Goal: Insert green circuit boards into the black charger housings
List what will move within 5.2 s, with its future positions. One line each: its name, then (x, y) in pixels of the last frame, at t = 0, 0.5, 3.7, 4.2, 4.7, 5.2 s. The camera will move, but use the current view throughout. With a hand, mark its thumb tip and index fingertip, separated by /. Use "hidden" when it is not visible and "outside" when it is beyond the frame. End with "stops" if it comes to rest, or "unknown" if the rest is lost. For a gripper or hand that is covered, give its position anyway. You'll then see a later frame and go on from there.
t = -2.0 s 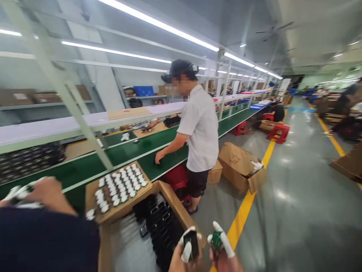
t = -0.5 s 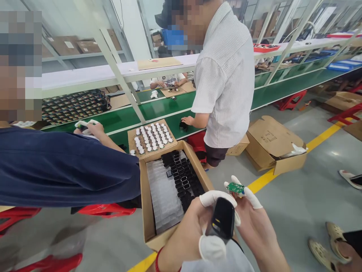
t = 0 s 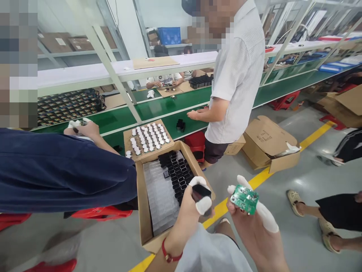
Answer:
black charger housing: (202, 194) (217, 206) (220, 261) (217, 259) (221, 250) (223, 254)
green circuit board: (244, 199) (230, 200) outside outside (225, 259) (229, 261)
left hand: (212, 199)/(204, 189) (216, 211)/(215, 186) outside/(227, 240) outside/(224, 232) outside/(223, 221) outside/(229, 223)
right hand: (255, 197)/(243, 179) (221, 207)/(228, 184) outside/(228, 247) outside/(225, 257) outside/(220, 235) outside/(223, 243)

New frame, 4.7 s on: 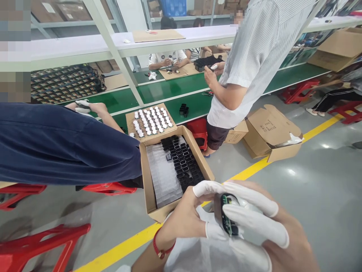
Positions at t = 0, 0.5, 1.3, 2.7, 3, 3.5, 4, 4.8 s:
black charger housing: (222, 213) (225, 215) (225, 214) (221, 210) (219, 206) (214, 183) (211, 188) (217, 187)
green circuit board: (230, 215) (232, 217) (243, 219) (232, 216) (228, 207) (217, 199) (216, 204) (225, 199)
left hand: (226, 238)/(226, 191) (228, 246)/(231, 193) (239, 242)/(240, 200) (232, 231)/(233, 185) (230, 229)/(231, 185) (224, 207)/(214, 177) (220, 209)/(214, 179) (221, 211)/(217, 181)
right hand: (232, 228)/(226, 197) (234, 244)/(228, 203) (236, 236)/(235, 199) (227, 223)/(222, 197) (224, 237)/(224, 185) (225, 215)/(229, 189) (224, 221)/(228, 195) (222, 225)/(228, 183)

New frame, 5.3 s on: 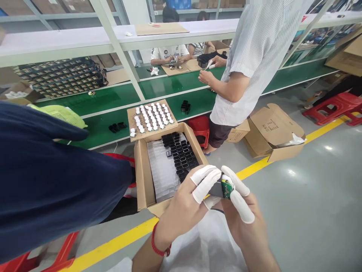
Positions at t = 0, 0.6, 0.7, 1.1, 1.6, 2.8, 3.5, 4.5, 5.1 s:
black charger housing: (215, 190) (214, 196) (213, 198) (210, 188) (214, 205) (162, 196) (146, 186) (189, 141) (199, 123)
green circuit board: (227, 188) (231, 197) (231, 200) (270, 209) (231, 175) (176, 170) (158, 165) (187, 134) (192, 117)
left hand: (216, 197)/(221, 171) (222, 215)/(220, 170) (219, 216)/(218, 171) (211, 200)/(217, 177) (212, 218)/(225, 189) (149, 197)/(164, 179) (132, 190)/(144, 172) (182, 138)/(185, 134) (200, 115)/(200, 119)
right hand: (228, 193)/(227, 170) (226, 213)/(225, 180) (227, 211)/(225, 183) (267, 216)/(264, 186) (224, 172)/(223, 163) (174, 167)/(167, 167) (156, 168)/(150, 164) (188, 129)/(181, 133) (192, 117)/(190, 115)

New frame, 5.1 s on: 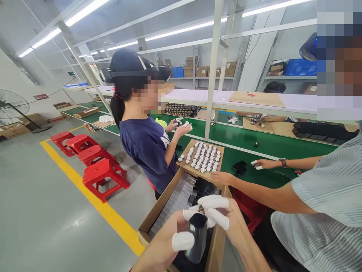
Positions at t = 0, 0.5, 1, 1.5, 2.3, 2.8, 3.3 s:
black charger housing: (197, 236) (180, 226) (171, 216) (169, 214) (164, 221) (162, 226) (188, 239)
green circuit board: (206, 214) (194, 209) (191, 208) (190, 210) (190, 216) (184, 217) (192, 210)
left hand: (196, 236)/(210, 226) (174, 219)/(185, 210) (166, 208)/(180, 207) (164, 204)/(180, 204) (161, 209)/(180, 214) (155, 215)/(178, 214) (190, 254)/(201, 220)
right hand: (206, 214)/(205, 209) (186, 211)/(185, 201) (186, 205)/(183, 199) (186, 205)/(182, 200) (178, 234)/(180, 204) (186, 239)/(188, 190) (189, 205)/(190, 195)

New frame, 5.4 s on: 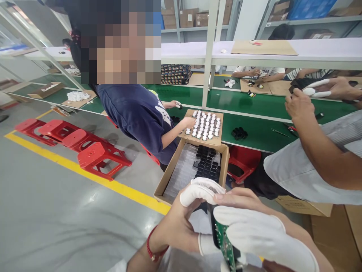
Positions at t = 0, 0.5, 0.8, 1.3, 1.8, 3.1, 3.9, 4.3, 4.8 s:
black charger housing: (214, 225) (217, 231) (217, 226) (221, 215) (220, 207) (221, 175) (218, 176) (213, 180) (211, 180)
green circuit board: hidden hidden hidden (224, 214) (222, 209) hidden (223, 177) (223, 182) (220, 181)
left hand: (229, 271)/(220, 206) (229, 271)/(220, 205) (229, 262)/(218, 203) (225, 241)/(220, 192) (226, 242)/(219, 189) (228, 183)/(218, 158) (222, 187)/(212, 159) (221, 183)/(216, 166) (220, 182)/(213, 166)

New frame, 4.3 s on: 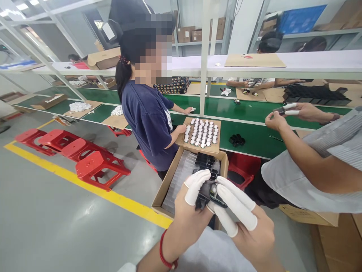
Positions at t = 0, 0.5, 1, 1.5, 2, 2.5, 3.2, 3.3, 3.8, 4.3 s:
black charger housing: (208, 191) (206, 192) (207, 191) (209, 187) (205, 187) (207, 186) (202, 183) (202, 183) (200, 182) (211, 191)
green circuit board: (217, 193) (214, 193) (216, 193) (220, 189) (217, 188) (218, 186) (213, 183) (213, 182) (212, 182) (222, 194)
left hand: (216, 194)/(210, 177) (215, 193)/(208, 177) (216, 195)/(210, 178) (214, 191)/(213, 174) (217, 192)/(208, 173) (214, 190)/(209, 172) (210, 188)/(204, 171) (209, 188)/(204, 171) (208, 185)/(202, 171) (218, 199)/(217, 178)
right hand: (223, 204)/(216, 189) (216, 201)/(210, 188) (222, 203)/(212, 186) (224, 196)/(214, 181) (216, 196)/(210, 181) (221, 193)/(211, 178) (217, 190)/(208, 173) (217, 187)/(208, 173) (224, 174)/(214, 177) (216, 179)/(214, 186)

